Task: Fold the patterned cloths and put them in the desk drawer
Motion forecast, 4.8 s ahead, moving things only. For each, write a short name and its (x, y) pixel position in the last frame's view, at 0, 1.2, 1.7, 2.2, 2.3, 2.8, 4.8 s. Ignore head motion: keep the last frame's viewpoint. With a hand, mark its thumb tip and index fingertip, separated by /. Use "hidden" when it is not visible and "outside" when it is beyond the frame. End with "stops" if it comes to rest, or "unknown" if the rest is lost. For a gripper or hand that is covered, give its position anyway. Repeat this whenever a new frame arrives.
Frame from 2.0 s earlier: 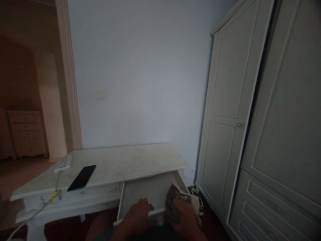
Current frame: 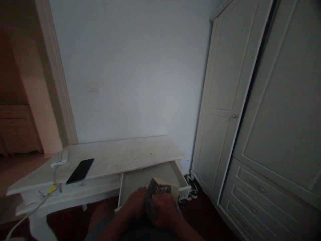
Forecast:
brown and cream patterned cloth: (161, 193) (180, 187) (180, 185) (167, 190) (175, 187) (175, 187) (155, 191)
right hand: (150, 218)/(152, 205) (169, 202)/(170, 191) (167, 199)/(169, 189) (157, 210)/(157, 197) (166, 204)/(166, 191) (163, 200)/(164, 189) (150, 210)/(152, 199)

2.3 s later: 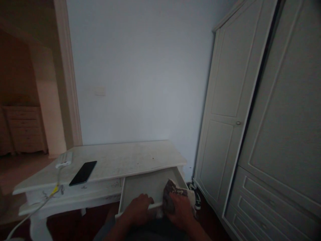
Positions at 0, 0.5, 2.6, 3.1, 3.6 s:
brown and cream patterned cloth: (177, 194) (177, 194) (157, 197) (175, 194) (173, 195)
right hand: (167, 211)/(167, 198) (164, 207)/(166, 196) (151, 217)/(153, 206) (166, 211)/(167, 199) (167, 212)/(167, 201)

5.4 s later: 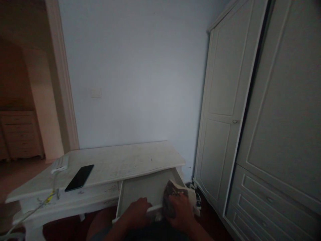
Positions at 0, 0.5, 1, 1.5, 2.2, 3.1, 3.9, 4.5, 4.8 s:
brown and cream patterned cloth: (178, 195) (178, 202) (153, 197) (175, 166) (175, 197) (170, 199) (138, 211) (169, 202) (168, 202)
left hand: (149, 222)/(152, 208) (150, 223)/(150, 210) (150, 217)/(150, 205) (148, 218)/(147, 211) (148, 216)/(147, 212) (148, 218)/(148, 211) (121, 218)/(125, 201) (141, 199)/(141, 191) (143, 200)/(142, 201)
right hand: (167, 216)/(167, 198) (170, 194)/(169, 190) (151, 211)/(148, 192) (178, 182)/(176, 174) (160, 218)/(165, 193) (165, 216)/(168, 205) (126, 237)/(131, 212) (171, 219)/(172, 198) (171, 220)/(170, 198)

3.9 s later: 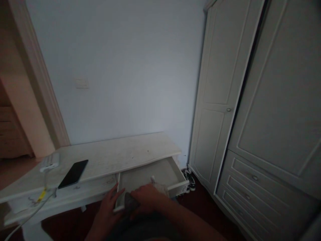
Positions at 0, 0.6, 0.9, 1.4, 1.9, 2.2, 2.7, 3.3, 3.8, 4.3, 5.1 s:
brown and cream patterned cloth: (138, 200) (168, 189) (167, 189) (164, 192) (163, 194) (163, 193) (163, 191) (171, 186) (170, 186) (155, 192) (166, 188)
left hand: (122, 208)/(125, 192) (141, 189)/(140, 181) (143, 189)/(141, 191) (144, 188)/(140, 195) (143, 188)/(140, 195) (143, 188)/(140, 195) (143, 189)/(139, 195) (143, 188)/(140, 195) (142, 188)/(139, 195) (139, 182)/(142, 179) (142, 185)/(140, 192)
right hand: (128, 224)/(131, 201) (170, 203)/(170, 185) (169, 204)/(168, 186) (169, 205)/(165, 187) (170, 210)/(164, 198) (169, 210)/(163, 196) (166, 203)/(162, 189) (167, 194)/(161, 184) (171, 197)/(162, 184) (150, 211)/(145, 193) (168, 205)/(168, 187)

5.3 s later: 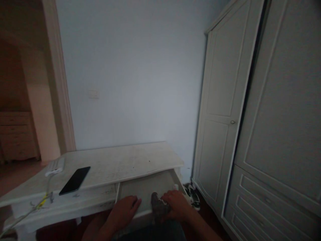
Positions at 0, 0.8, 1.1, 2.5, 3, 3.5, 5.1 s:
brown and cream patterned cloth: (160, 206) (180, 200) (156, 211) (170, 184) (140, 202) (146, 191) (146, 198)
left hand: (140, 199)/(138, 207) (138, 200)/(137, 207) (139, 200)/(137, 210) (139, 200)/(136, 209) (136, 206)/(134, 214) (136, 207)/(134, 215) (142, 213)/(144, 194)
right hand: (159, 223)/(162, 204) (179, 212)/(177, 205) (150, 229)/(152, 218) (159, 190)/(160, 184) (144, 212)/(140, 204) (139, 195)/(139, 186) (151, 206)/(153, 205)

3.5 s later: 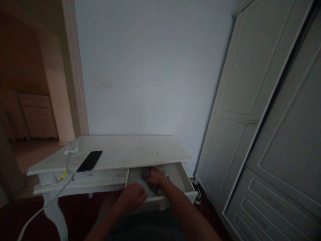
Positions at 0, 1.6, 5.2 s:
brown and cream patterned cloth: (152, 179) (152, 186) (130, 186)
left hand: (143, 192)/(141, 199) (148, 199)/(150, 182) (129, 187)/(127, 185)
right hand: (145, 182)/(146, 174) (157, 194)/(159, 193) (147, 196)/(151, 198)

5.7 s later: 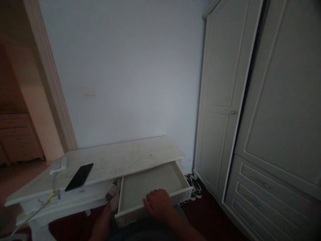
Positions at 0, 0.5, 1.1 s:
brown and cream patterned cloth: (124, 206) (122, 219) (136, 219)
right hand: (144, 203)/(149, 204) (144, 200)/(149, 202) (157, 190)/(162, 190)

